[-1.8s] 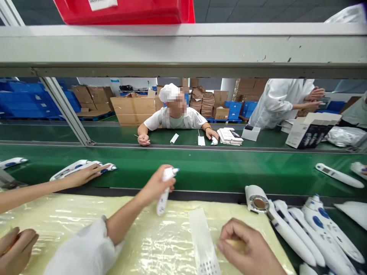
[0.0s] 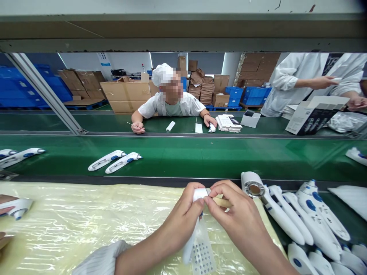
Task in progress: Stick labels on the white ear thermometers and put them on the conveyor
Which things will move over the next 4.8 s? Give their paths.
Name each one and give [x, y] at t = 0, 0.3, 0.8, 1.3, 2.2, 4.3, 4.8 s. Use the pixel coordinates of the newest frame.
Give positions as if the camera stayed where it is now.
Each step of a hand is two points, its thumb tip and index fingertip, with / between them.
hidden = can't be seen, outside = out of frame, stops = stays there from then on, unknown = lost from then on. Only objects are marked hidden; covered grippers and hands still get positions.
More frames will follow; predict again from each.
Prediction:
white ear thermometer: [194, 220] [188, 216] [180, 157] [240, 161] stops
white ear thermometer: [5, 154] [5, 154] [5, 154] [5, 154] [5, 154] [5, 154] [96, 158]
small wooden-handled pick tool: [222, 203] [233, 199] [236, 197] [223, 221] [218, 235] hidden hidden
left hand: [203, 197]/[206, 194] [198, 193]/[201, 191] [189, 149]/[185, 146] [207, 260]/[204, 218] [206, 266]/[205, 214] [202, 242]/[204, 215] [120, 150]/[116, 147]
right hand: [209, 196]/[209, 202] [218, 194]/[220, 198] [221, 194]/[224, 194] [215, 219]/[214, 227] [213, 231]/[211, 242] unknown

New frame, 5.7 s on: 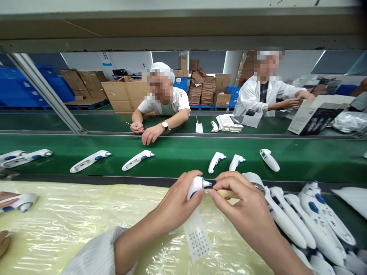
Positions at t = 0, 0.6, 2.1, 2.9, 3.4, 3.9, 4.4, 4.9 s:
white ear thermometer: [193, 195] [191, 198] [194, 197] [183, 207] [177, 211] [188, 159] [198, 161] [198, 161]
small wooden-handled pick tool: [227, 194] [218, 197] [218, 198] [225, 196] [212, 209] [204, 220] [205, 222] [206, 223]
left hand: [201, 192]/[202, 175] [198, 201]/[205, 187] [199, 194]/[204, 189] [192, 181]/[196, 181] [189, 178]/[193, 181] [194, 145]/[192, 145] [195, 212]/[195, 200] [191, 250]/[196, 209]
right hand: [214, 190]/[214, 196] [207, 194]/[206, 200] [206, 193]/[206, 198] [213, 186]/[206, 178] [207, 198]/[194, 175] [206, 215]/[187, 212] [206, 198]/[202, 208] [204, 217]/[204, 230]

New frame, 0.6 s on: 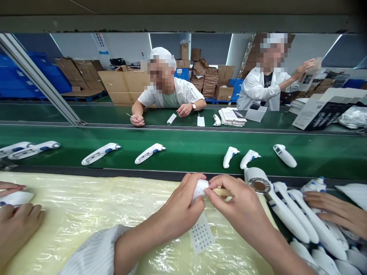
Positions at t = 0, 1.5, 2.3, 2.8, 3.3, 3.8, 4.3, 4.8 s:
white ear thermometer: [197, 196] [198, 194] [187, 204] [181, 207] [189, 153] [200, 155] stops
small wooden-handled pick tool: [221, 192] [221, 193] [229, 191] [216, 204] [206, 215] [207, 215] stops
left hand: [200, 196]/[208, 182] [201, 188]/[207, 183] [194, 175]/[198, 175] [191, 173]/[196, 176] [196, 139]/[193, 138] [197, 206]/[196, 194] [193, 243]/[198, 203] [194, 240]/[200, 202]
right hand: [210, 189]/[209, 194] [209, 188]/[208, 193] [216, 181]/[210, 173] [210, 193]/[197, 170] [208, 210]/[189, 206] [209, 192]/[204, 202] [205, 210]/[205, 224] [200, 216]/[202, 221]

